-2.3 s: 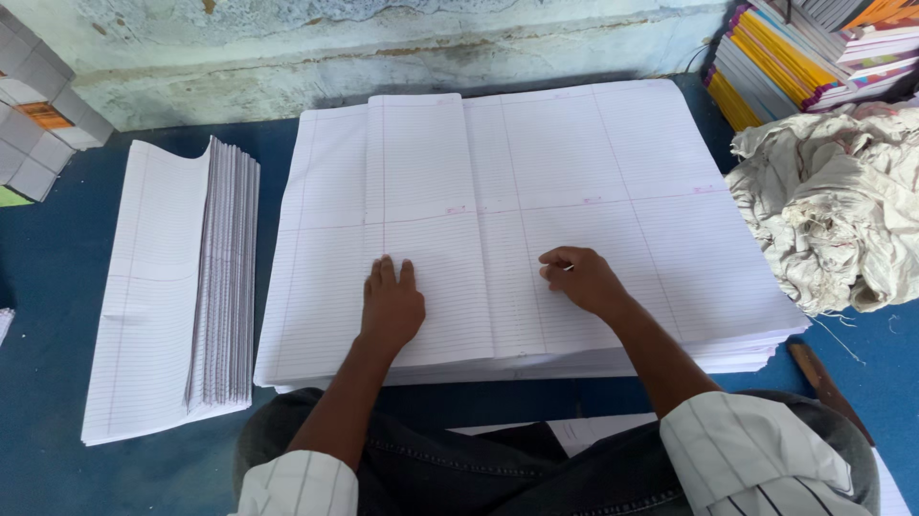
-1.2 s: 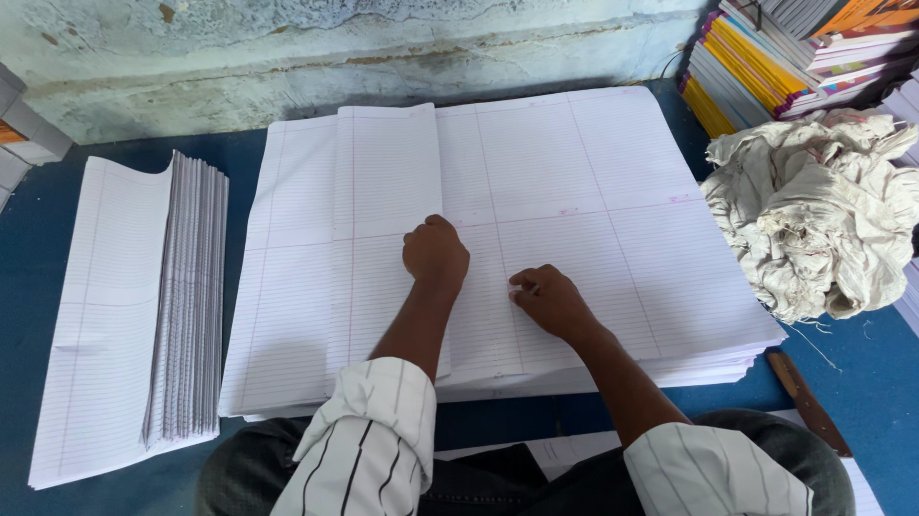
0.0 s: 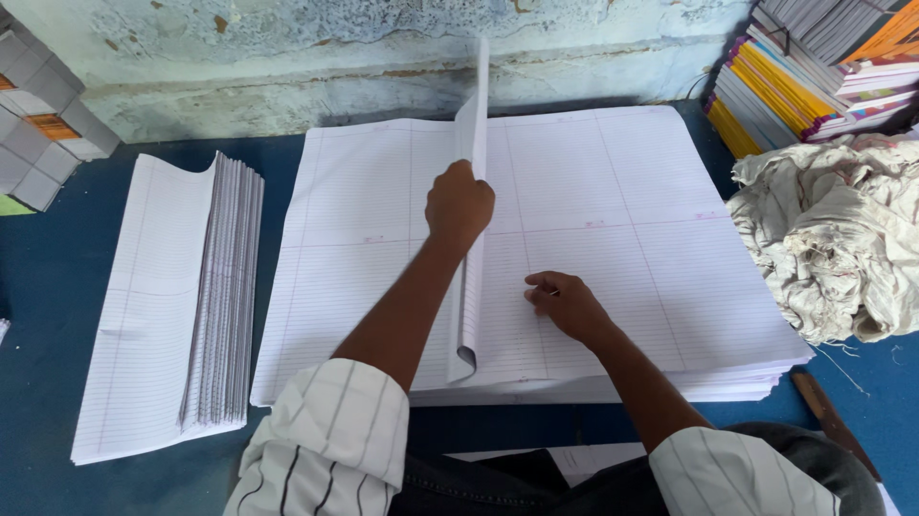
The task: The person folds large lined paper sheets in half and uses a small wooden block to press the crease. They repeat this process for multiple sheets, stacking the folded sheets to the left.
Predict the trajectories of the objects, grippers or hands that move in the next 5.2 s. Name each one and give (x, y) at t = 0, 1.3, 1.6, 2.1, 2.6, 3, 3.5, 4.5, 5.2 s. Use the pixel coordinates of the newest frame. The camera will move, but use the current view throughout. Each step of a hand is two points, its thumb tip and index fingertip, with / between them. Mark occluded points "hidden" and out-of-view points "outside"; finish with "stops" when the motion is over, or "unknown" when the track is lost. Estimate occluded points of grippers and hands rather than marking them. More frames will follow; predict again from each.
folded bundle of lined paper: (468, 229) (409, 246) (411, 249) (411, 249) (408, 248) (401, 244) (352, 231) (131, 262) (105, 291)
left hand: (476, 183)/(472, 182) (361, 245)/(362, 247) (365, 257)/(349, 249) (377, 265)/(356, 267) (377, 260)/(352, 258) (372, 250)/(353, 240) (325, 233)/(306, 217) (119, 265)/(95, 252) (91, 302)/(73, 291)
right hand: (527, 293)/(530, 283) (469, 276)/(489, 275) (458, 276)/(487, 271) (446, 277)/(484, 268) (445, 272)/(476, 262) (436, 265)/(457, 242) (384, 247)/(404, 229) (169, 293)/(193, 260) (144, 331)/(177, 278)

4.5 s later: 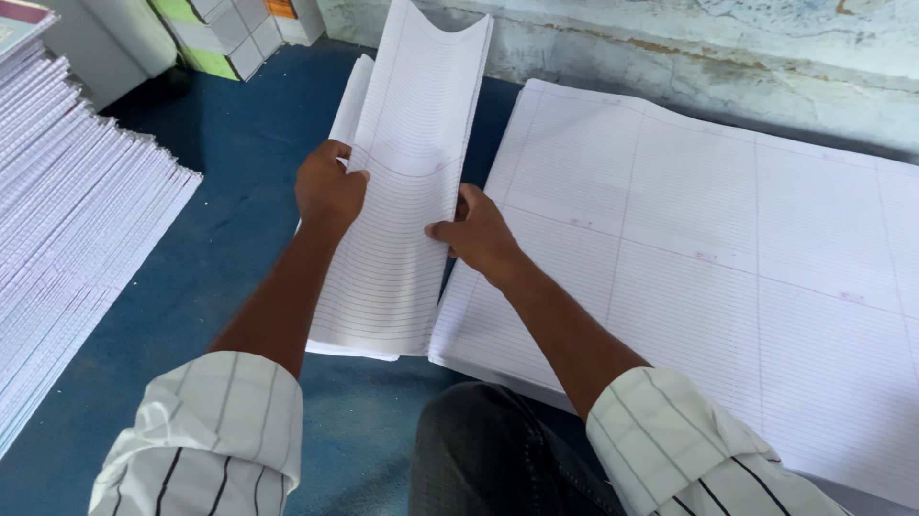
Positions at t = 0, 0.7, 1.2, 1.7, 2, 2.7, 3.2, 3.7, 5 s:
folded bundle of lined paper: (402, 183) (354, 201) (362, 205) (362, 204) (363, 206) (363, 205) (359, 215) stops
left hand: (365, 175)/(348, 155) (319, 199)/(307, 182) (326, 206)/(313, 187) (329, 205)/(312, 194) (327, 206)/(311, 192) (323, 207)/(305, 194) (353, 181)/(329, 156) (446, 197)/(436, 171) (612, 321)/(586, 280)
right hand: (423, 227)/(441, 198) (367, 248)/(398, 205) (374, 253)/(402, 215) (380, 253)/(416, 213) (382, 256)/(419, 215) (376, 254)/(418, 216) (423, 200)/(452, 180) (521, 223)/(529, 213) (705, 341)/(717, 313)

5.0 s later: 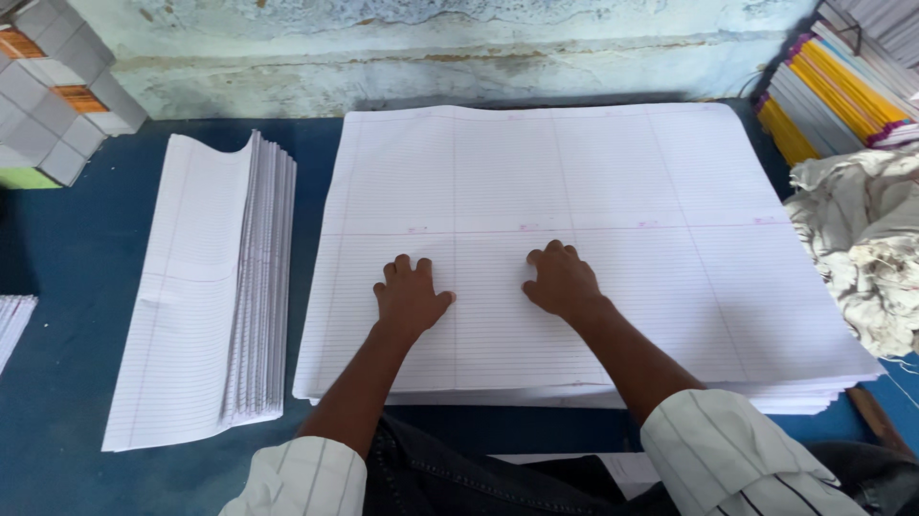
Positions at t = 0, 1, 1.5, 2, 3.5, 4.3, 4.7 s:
left hand: (451, 299)/(423, 271) (340, 309)/(319, 304) (328, 319)/(308, 315) (314, 318)/(303, 315) (295, 383)/(297, 325) (300, 353)/(299, 365) (299, 352)/(298, 368)
right hand: (528, 288)/(534, 261) (658, 295)/(672, 265) (669, 296)/(684, 265) stops

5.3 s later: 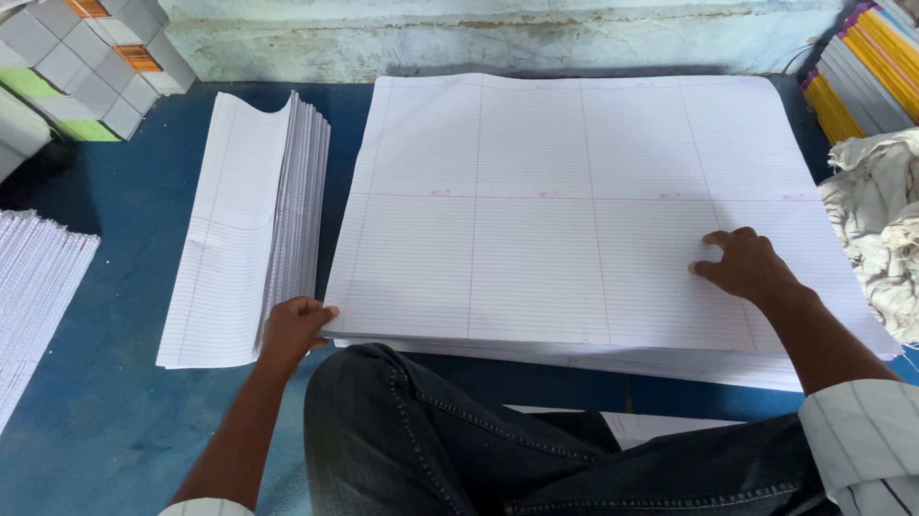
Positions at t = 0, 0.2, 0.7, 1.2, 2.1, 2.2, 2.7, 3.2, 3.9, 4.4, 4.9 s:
bunch of large lined paper sheets: (592, 202) (593, 202) (596, 204) (600, 208) (605, 208) (605, 208) (611, 211) (614, 210) (623, 212) stops
left hand: (335, 310)/(330, 316) (337, 312)/(323, 306) (340, 317)/(335, 294) (408, 296)/(399, 272) (567, 304)/(574, 270) (584, 307)/(590, 274) (681, 342)/(679, 306) (725, 365)/(728, 336) (738, 354)/(722, 349) (733, 362)/(729, 342) (745, 355)/(731, 341)
right hand: (692, 271)/(710, 242) (692, 272)/(711, 242) (723, 282)/(730, 251) (787, 302)/(794, 268) (866, 331)/(879, 318) (867, 333)/(879, 327) (876, 337)/(887, 337) (884, 342)/(893, 350) (915, 331)/(910, 374) (893, 343)/(902, 352) (897, 336)/(902, 350)

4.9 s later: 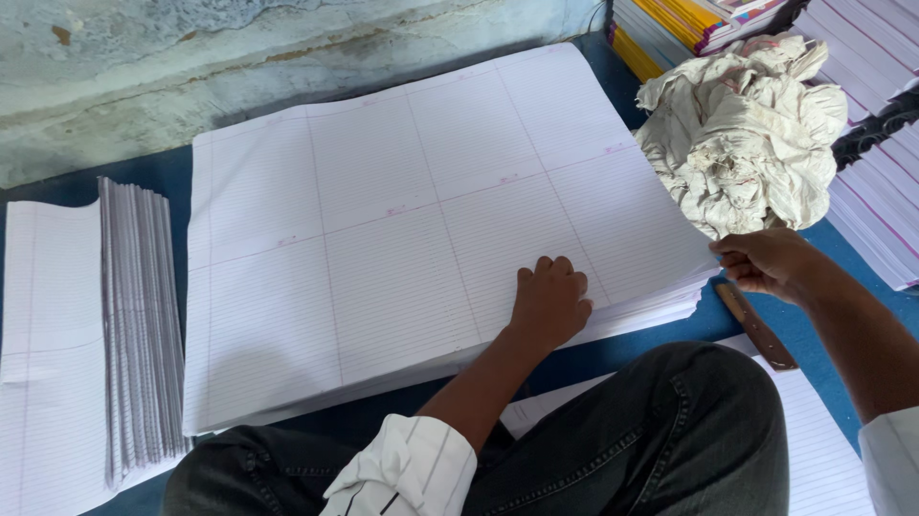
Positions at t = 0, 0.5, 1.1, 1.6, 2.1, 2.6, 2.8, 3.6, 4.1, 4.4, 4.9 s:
bunch of large lined paper sheets: (439, 206) (442, 203) (450, 200) (465, 191) stops
left hand: (588, 306)/(576, 297) (607, 284)/(604, 283) (627, 238)/(625, 221) (615, 201)/(611, 200) (591, 178)/(590, 184) (598, 146)/(590, 158) (633, 149)/(586, 154) (628, 154)/(594, 150) (621, 161)/(611, 155) (637, 156)/(610, 154) (632, 158)/(610, 153)
right hand: (712, 245)/(720, 257) (714, 245)/(715, 254) (714, 255)/(725, 274) (697, 264)/(698, 266) (695, 275)/(695, 276) (692, 279)/(690, 278) stops

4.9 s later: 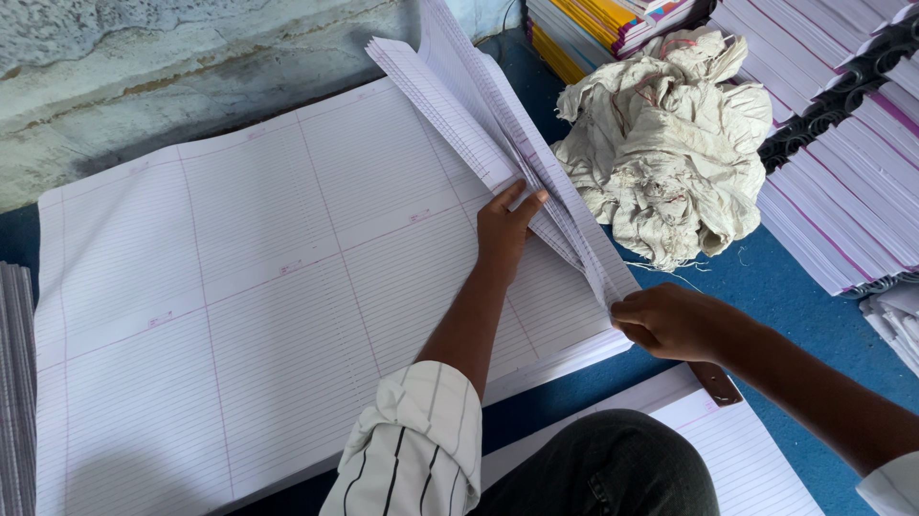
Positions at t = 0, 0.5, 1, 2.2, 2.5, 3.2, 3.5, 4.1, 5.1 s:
left hand: (545, 195)/(525, 185) (541, 196)/(531, 186) (540, 205)/(526, 188) (545, 192)/(526, 181) (541, 195)/(539, 200) (531, 193)/(532, 204) (527, 193)/(528, 203) (530, 188)/(526, 181) (524, 189)/(513, 180)
right hand: (617, 330)/(620, 329) (618, 330)/(623, 330) (617, 333)/(621, 332) (616, 333)/(620, 333) (616, 333)/(620, 334) (584, 259)/(594, 259) (547, 193)/(556, 183) (534, 132)/(546, 147) (563, 169)/(578, 179)

